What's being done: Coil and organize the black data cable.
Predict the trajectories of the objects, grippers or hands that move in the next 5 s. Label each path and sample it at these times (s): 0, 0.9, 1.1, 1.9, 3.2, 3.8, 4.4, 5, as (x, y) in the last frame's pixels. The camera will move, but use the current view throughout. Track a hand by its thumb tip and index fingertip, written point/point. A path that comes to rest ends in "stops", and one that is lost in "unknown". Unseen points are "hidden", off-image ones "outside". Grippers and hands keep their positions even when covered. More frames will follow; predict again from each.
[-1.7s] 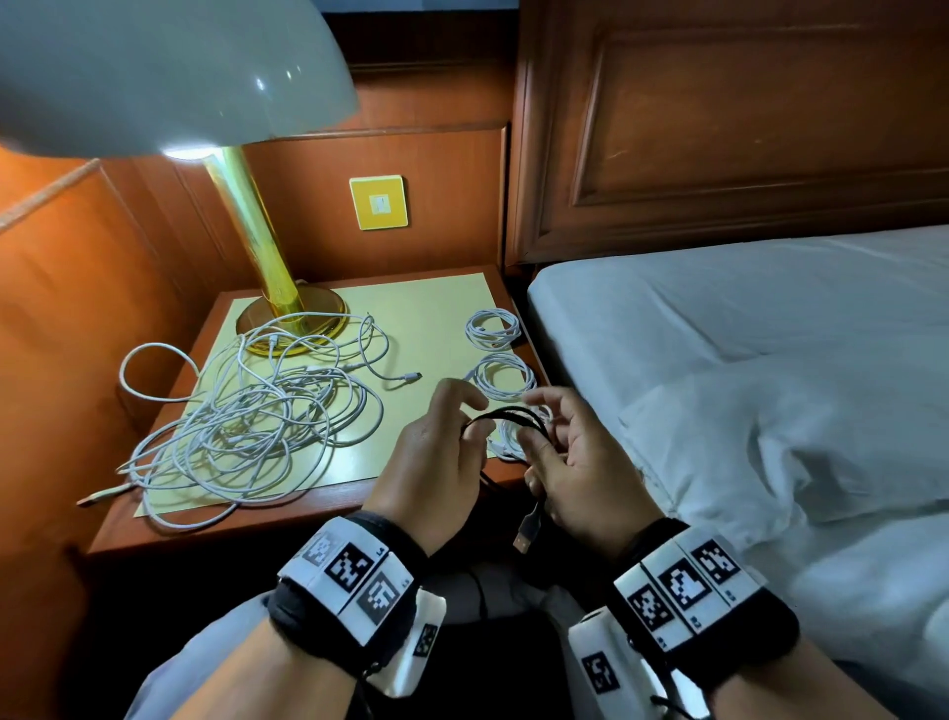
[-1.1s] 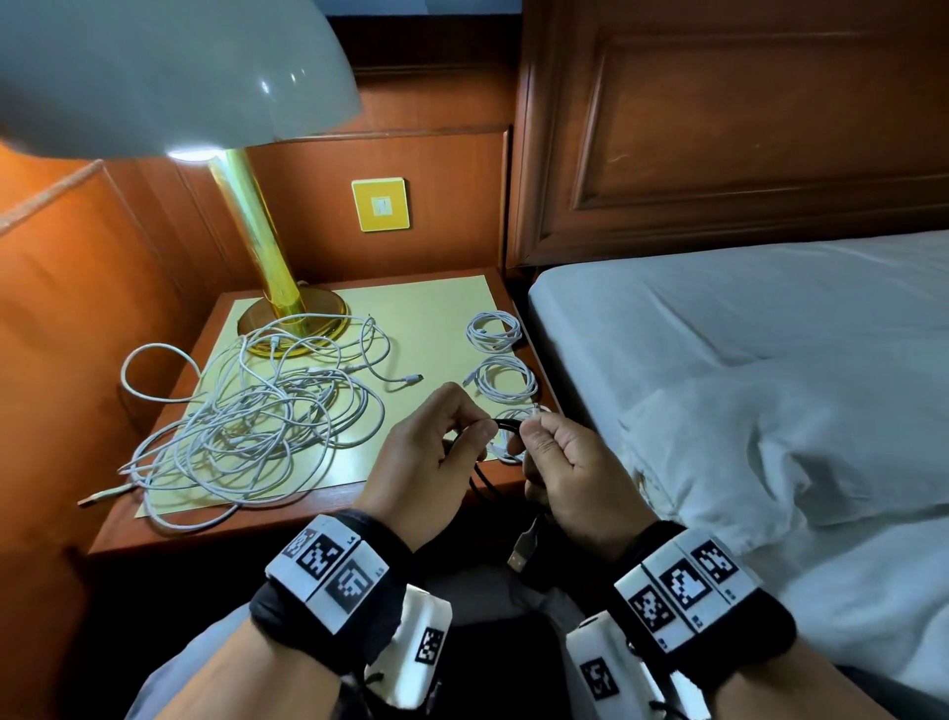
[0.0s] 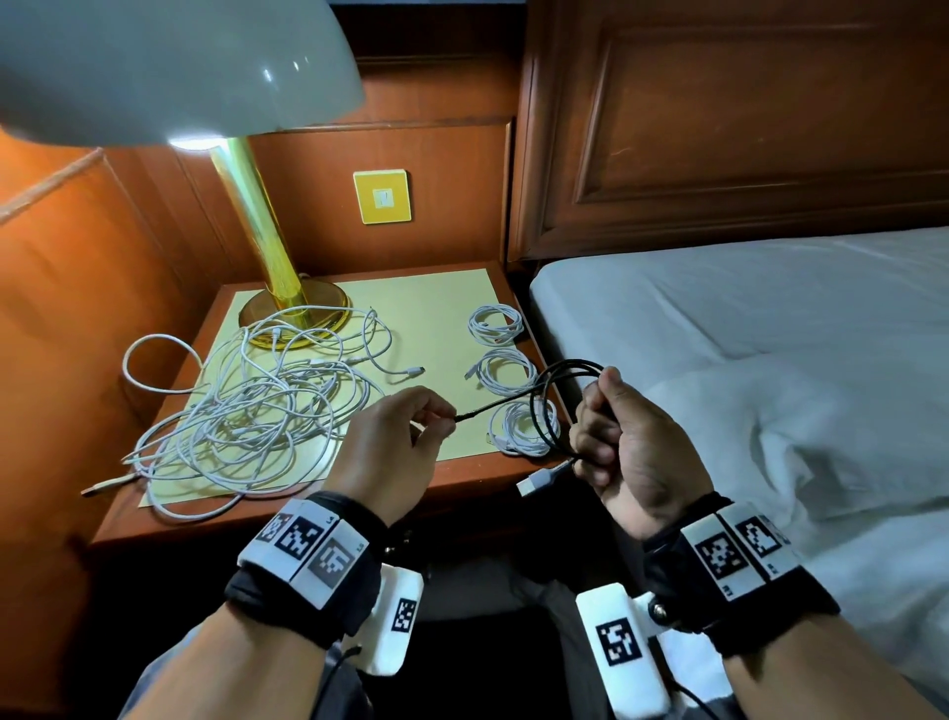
black data cable: (560, 398) (498, 442) (499, 439) (521, 437) (489, 427) (497, 409) (546, 403) (537, 401)
left hand: (446, 416)/(455, 417) (483, 424)/(480, 418) (500, 430)/(492, 439) (505, 423)/(493, 449) (440, 393)/(444, 384) (523, 462)/(502, 406) (482, 429)/(493, 420) (524, 440)/(501, 443)
right hand: (608, 366)/(605, 405) (525, 399)/(536, 449) (528, 400)/(533, 449) (515, 422)/(496, 436) (528, 407)/(532, 449) (536, 402)/(526, 439) (592, 379)/(584, 415) (585, 384)/(573, 411)

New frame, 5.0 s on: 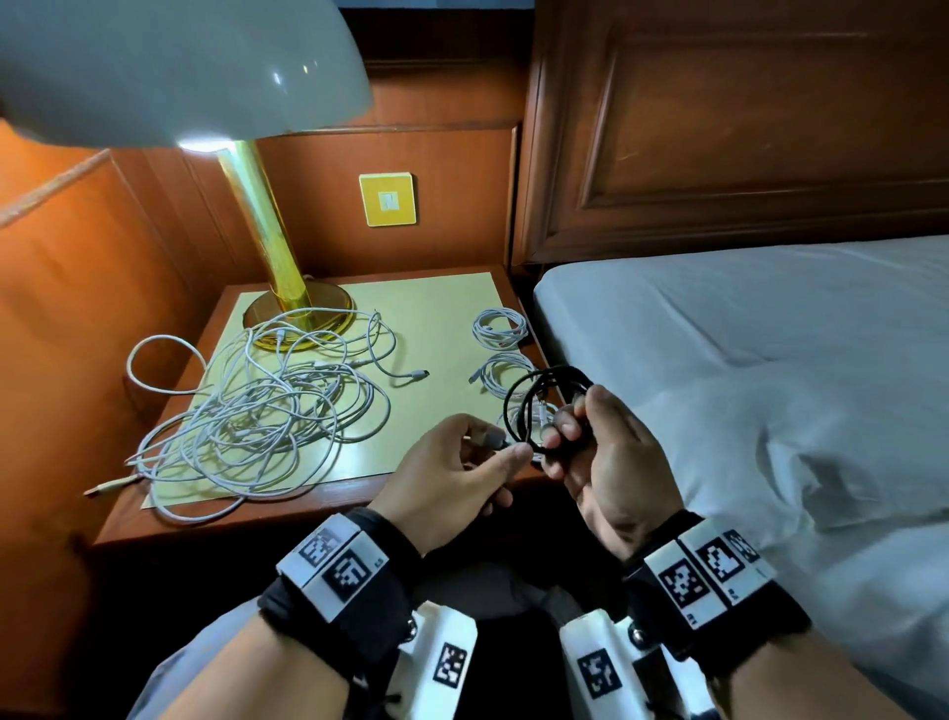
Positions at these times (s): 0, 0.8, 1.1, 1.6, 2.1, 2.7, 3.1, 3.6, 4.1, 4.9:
black data cable: (544, 407) (505, 388) (466, 354) (473, 354) (513, 414) (528, 416) (515, 418) (508, 426) (501, 418) (514, 431)
left hand: (531, 446)/(507, 449) (487, 401)/(483, 411) (462, 381)/(457, 379) (470, 376)/(462, 380) (492, 424)/(495, 437) (506, 416)/(509, 427) (489, 415)/(493, 433) (484, 418)/(477, 451) (469, 398)/(484, 427) (476, 393)/(475, 422)
right hand: (592, 390)/(580, 418) (545, 394)/(531, 413) (453, 517)/(462, 504) (457, 502)/(457, 511) (554, 390)/(524, 410) (523, 434)/(531, 436) (525, 426)/(530, 430) (540, 412)/(533, 415) (544, 407)/(533, 398) (549, 404)/(524, 418)

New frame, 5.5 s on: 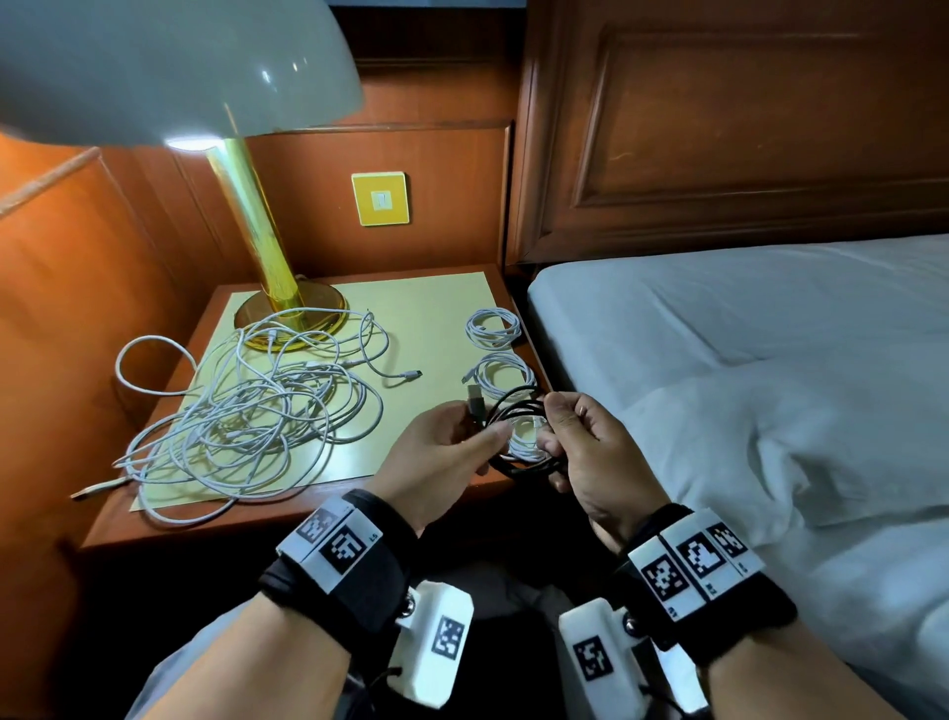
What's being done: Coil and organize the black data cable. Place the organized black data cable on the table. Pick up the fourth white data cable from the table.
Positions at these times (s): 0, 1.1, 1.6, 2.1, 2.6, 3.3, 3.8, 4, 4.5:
black data cable: (519, 428) (497, 334) (499, 279) (476, 283) (472, 290) stops
left hand: (508, 417)/(507, 435) (401, 378)/(401, 387) (392, 342)/(395, 345) (390, 324)/(392, 328) (366, 315)/(369, 321) (319, 390)/(324, 396) (259, 490)/(263, 493) (261, 468)/(262, 471) (242, 422)/(236, 410)
right hand: (550, 392)/(538, 409) (517, 331)/(518, 321) (515, 275)/(511, 279) (492, 284)/(489, 283) (474, 263)/(495, 266) (380, 332)/(391, 339) (323, 400)/(346, 396) (338, 395)/(353, 392) (265, 409)/(295, 394)

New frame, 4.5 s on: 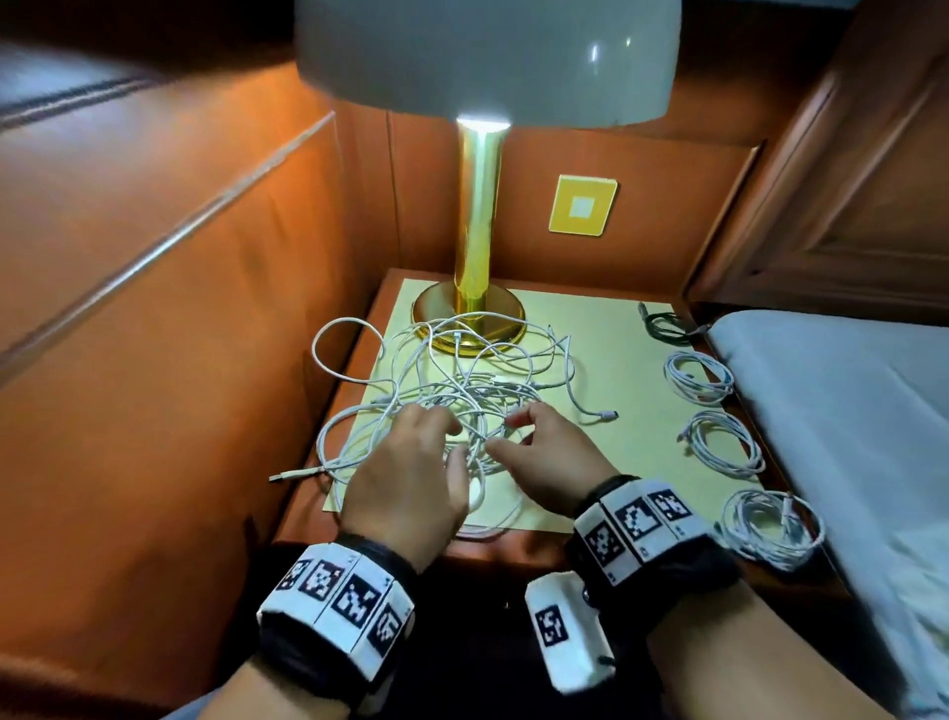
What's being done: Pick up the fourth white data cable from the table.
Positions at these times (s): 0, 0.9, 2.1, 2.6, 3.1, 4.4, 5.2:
white data cable: hidden (492, 442) (538, 400) (539, 377) (546, 372) (474, 445) (492, 389)
left hand: (467, 448)/(460, 431) (447, 472)/(432, 449) (394, 429)/(391, 415) (383, 417)/(379, 420) (424, 407)/(425, 409) (349, 365)/(358, 376) (408, 411)/(437, 371)
right hand: (485, 435)/(505, 419) (504, 430)/(514, 440) (530, 366)/(529, 401) (539, 353)/(534, 393) (542, 348)/(512, 401) (534, 405)/(537, 408) (559, 352)/(550, 388)

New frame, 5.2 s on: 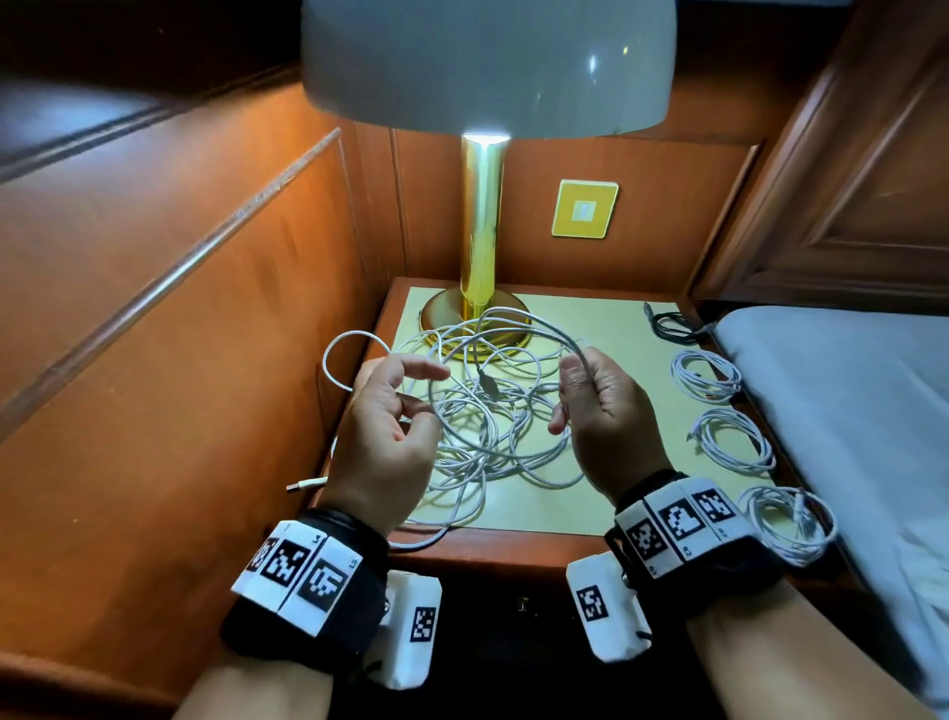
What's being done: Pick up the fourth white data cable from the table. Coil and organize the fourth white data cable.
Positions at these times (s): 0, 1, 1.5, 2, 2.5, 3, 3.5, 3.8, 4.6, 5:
white data cable: (504, 393) (668, 586) outside (850, 653) (904, 505) (819, 611) (821, 647) (828, 668) (830, 651) (831, 649)
left hand: (422, 418)/(450, 378) (537, 540)/(529, 517) outside (807, 646)/(808, 663) (736, 579)/(772, 590) (826, 615)/(810, 553) (799, 583)/(793, 569) (805, 594)/(822, 599) (809, 562)/(824, 562) (824, 561)/(828, 556)
right hand: (569, 356)/(561, 391) (725, 527)/(702, 556) outside (930, 686)/(936, 719) outside (869, 611)/(855, 628) (868, 664)/(832, 609) outside/(850, 687) (896, 663)/(867, 665) (890, 686)/(854, 663)

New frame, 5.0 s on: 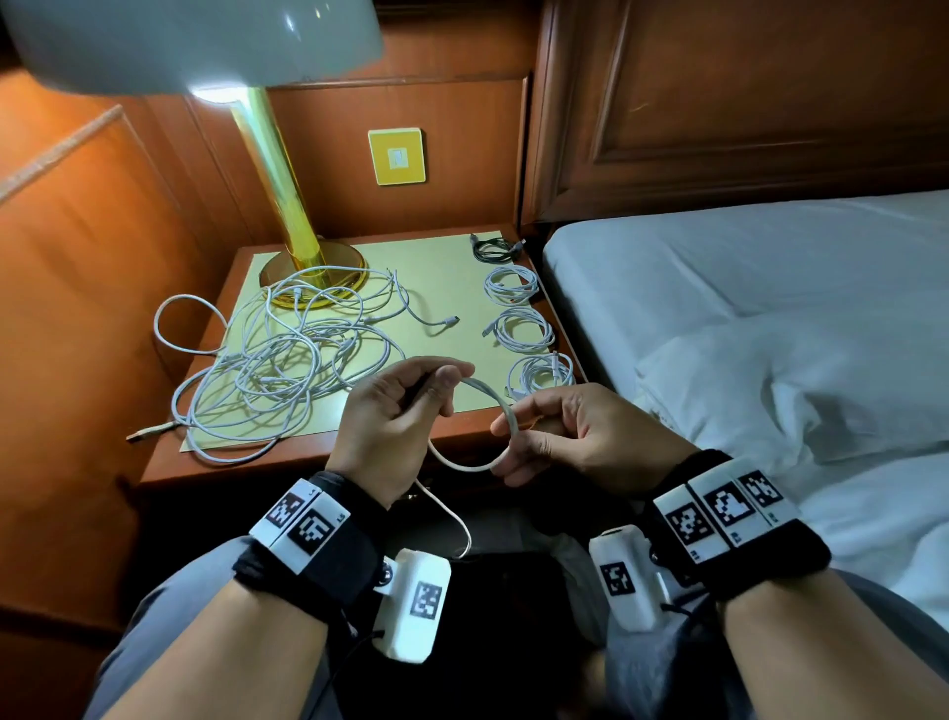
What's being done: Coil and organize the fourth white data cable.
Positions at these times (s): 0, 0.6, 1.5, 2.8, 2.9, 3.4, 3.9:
white data cable: (473, 426) (479, 419) (551, 341) (495, 446) (499, 437) (493, 443) (489, 441)
left hand: (453, 367)/(470, 368) (454, 370)/(471, 371) (434, 381)/(456, 367) (465, 383)/(454, 382) (490, 408)/(475, 389) (485, 411)/(474, 429) (476, 394)/(455, 438)
right hand: (513, 440)/(498, 435) (516, 431)/(535, 436) (608, 337)/(589, 343) (515, 400)/(505, 435) (523, 391)/(516, 422) (511, 396)/(508, 432) (509, 391)/(518, 435)

